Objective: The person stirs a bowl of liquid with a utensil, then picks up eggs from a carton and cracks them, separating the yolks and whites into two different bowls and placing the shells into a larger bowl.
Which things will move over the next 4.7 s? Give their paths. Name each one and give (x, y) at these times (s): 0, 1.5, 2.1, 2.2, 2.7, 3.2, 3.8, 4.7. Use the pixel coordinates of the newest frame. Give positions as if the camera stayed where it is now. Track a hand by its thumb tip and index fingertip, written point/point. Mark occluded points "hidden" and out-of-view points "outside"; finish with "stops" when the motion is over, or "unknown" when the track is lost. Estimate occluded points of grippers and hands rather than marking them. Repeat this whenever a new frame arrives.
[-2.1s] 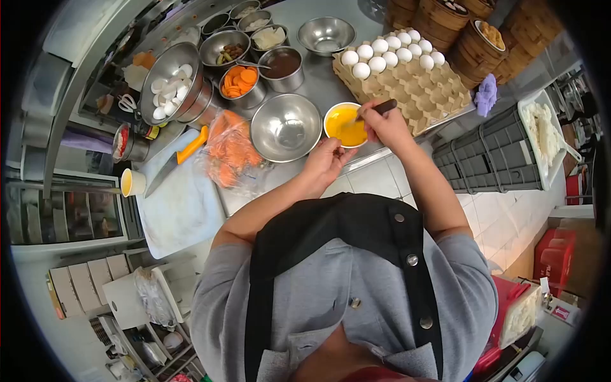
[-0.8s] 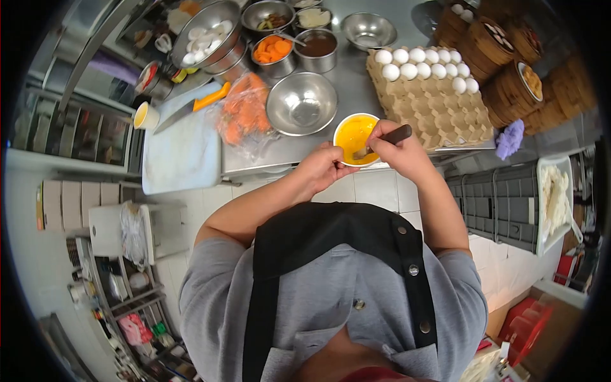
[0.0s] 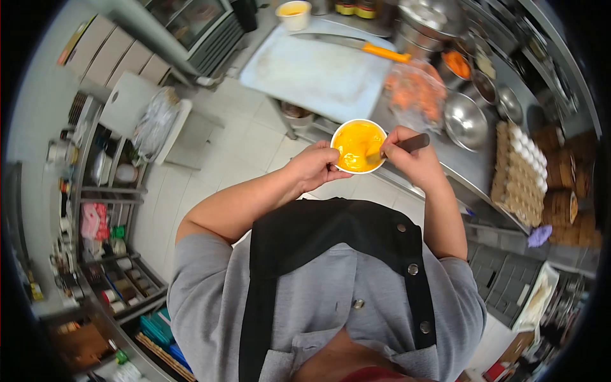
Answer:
white paper bowl of beaten egg yolk: (359, 146) (162, 53) (206, 5) outside outside outside outside outside
small knife with brown handle: (399, 148) (171, 40) outside outside outside outside outside outside
left hand: (341, 157)/(340, 151) (161, 66)/(166, 64) (201, 15)/(204, 15) (208, 8)/(211, 8) outside outside outside outside
right hand: (389, 143)/(390, 145) (167, 43)/(169, 45) outside outside outside outside outside outside

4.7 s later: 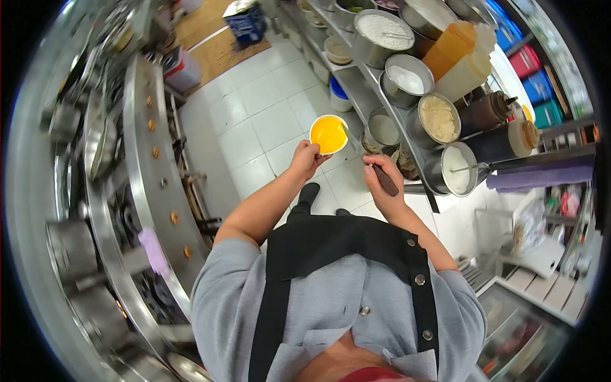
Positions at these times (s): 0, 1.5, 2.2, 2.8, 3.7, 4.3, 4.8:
white paper bowl of beaten egg yolk: (328, 135) (366, 100) (366, 100) (366, 100) hidden hidden hidden
small knife with brown handle: (372, 164) (356, 131) (413, 286) (555, 272) (571, 179) hidden hidden
left hand: (320, 148)/(317, 144) (336, 116)/(335, 116) (312, 180)/(313, 179) (403, 238)/(404, 232) (409, 201)/(406, 197) (530, 191)/(530, 188) (554, 129)/(557, 124)
right hand: (367, 169)/(366, 161) (351, 137)/(354, 125) (405, 283)/(411, 277) (551, 276)/(557, 265) (556, 207)/(559, 200) (563, 211)/(562, 208) (564, 151)/(562, 149)

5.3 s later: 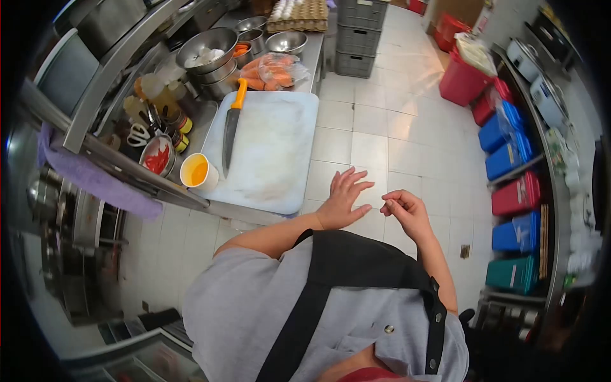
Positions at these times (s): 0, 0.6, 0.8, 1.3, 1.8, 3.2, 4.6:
white egg: hidden hidden hidden outside (293, 1) (324, 9) (296, 7)
left hand: (366, 207)/(370, 182) (371, 108)/(373, 98) (371, 87)/(373, 79) (339, 40)/(336, 34) (311, 39)/(306, 33) (273, 39)/(268, 35) (293, 29)/(283, 26)
right hand: (390, 201)/(385, 199) (399, 121)/(395, 121) (394, 100)/(391, 101) (350, 37)/(345, 36) (295, 10)/(288, 9) (324, 28)/(321, 26) (295, 28)/(285, 25)

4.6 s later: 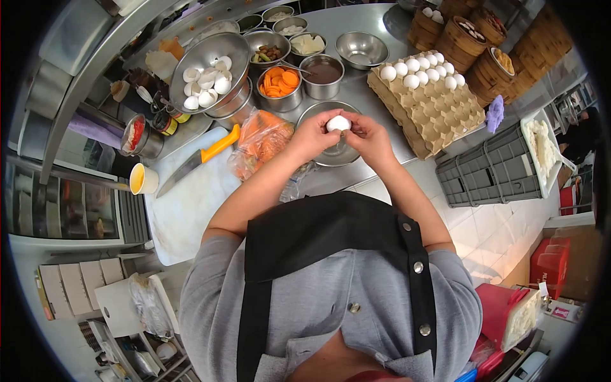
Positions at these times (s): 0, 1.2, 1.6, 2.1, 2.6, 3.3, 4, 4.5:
white egg: (338, 124) (344, 115) (343, 112) (347, 106) (327, 104) (302, 98) (336, 104) (348, 120)
left hand: (340, 133)/(343, 111) (340, 119)/(346, 111) (329, 110)/(334, 104) (317, 122)/(320, 109) (321, 112)/(327, 100) (312, 109)/(316, 92) (324, 108)/(322, 96) (338, 143)/(342, 122)
right hand: (344, 134)/(342, 114) (344, 125)/(340, 110) (348, 120)/(345, 107) (356, 108)/(349, 98) (341, 109)/(338, 93) (353, 110)/(352, 88) (346, 123)/(349, 109) (372, 57)/(370, 46)

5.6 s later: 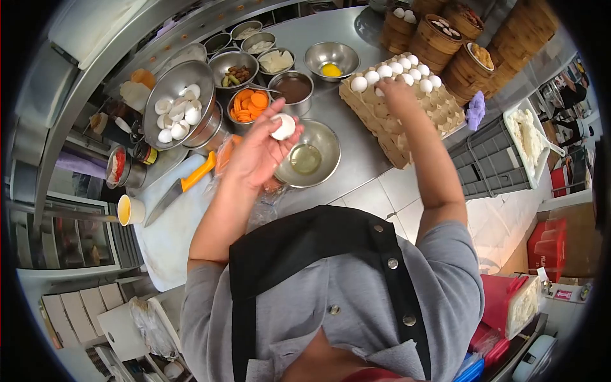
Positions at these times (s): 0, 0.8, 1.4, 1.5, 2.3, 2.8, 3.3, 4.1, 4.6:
white egg: (381, 90) (385, 167) (323, 151) (313, 151) (305, 153) (305, 151) (297, 145) (310, 132) (311, 131)
left hand: (277, 119)/(285, 106) (240, 107)/(240, 89) (321, 164)/(328, 141) (310, 157)/(314, 142) (307, 157)/(314, 147) (301, 149)/(306, 143) (281, 135)/(289, 132) (287, 139)/(299, 130) (293, 138)/(301, 129)
right hand: (392, 94)/(384, 85) (379, 176)/(388, 160) (332, 149)/(333, 142) (321, 154)/(324, 141) (308, 160)/(305, 146) (311, 158)/(307, 143) (312, 153)/(307, 138) (325, 134)/(321, 117) (322, 136)/(320, 118)

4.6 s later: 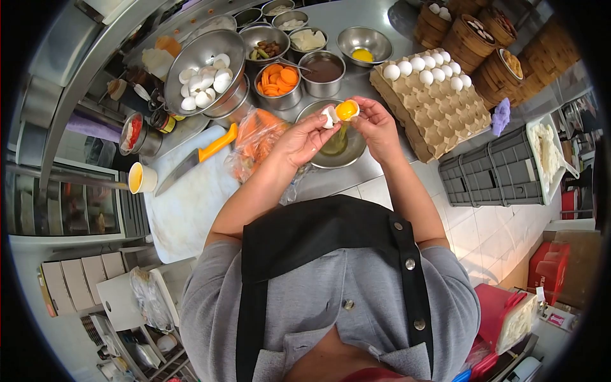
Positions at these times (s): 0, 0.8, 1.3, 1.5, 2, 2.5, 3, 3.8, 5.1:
white egg: (342, 112) (329, 110) (327, 109) (338, 112) (337, 116) (338, 121) (365, 83) (352, 117) (350, 114)
left hand: (323, 116)/(332, 109) (318, 109)/(329, 104) (314, 108)/(328, 101) (318, 110)/(329, 99) (326, 115)/(328, 100) (324, 118)/(325, 104) (329, 131)/(323, 112) (317, 121)/(318, 107) (316, 119)/(320, 110)
right hand: (354, 118)/(353, 99) (356, 107)/(346, 90) (359, 125)/(371, 105) (349, 130)/(363, 113) (343, 132)/(356, 116) (343, 137)/(356, 119) (367, 101)/(382, 77) (353, 130)/(364, 110) (350, 126)/(361, 107)

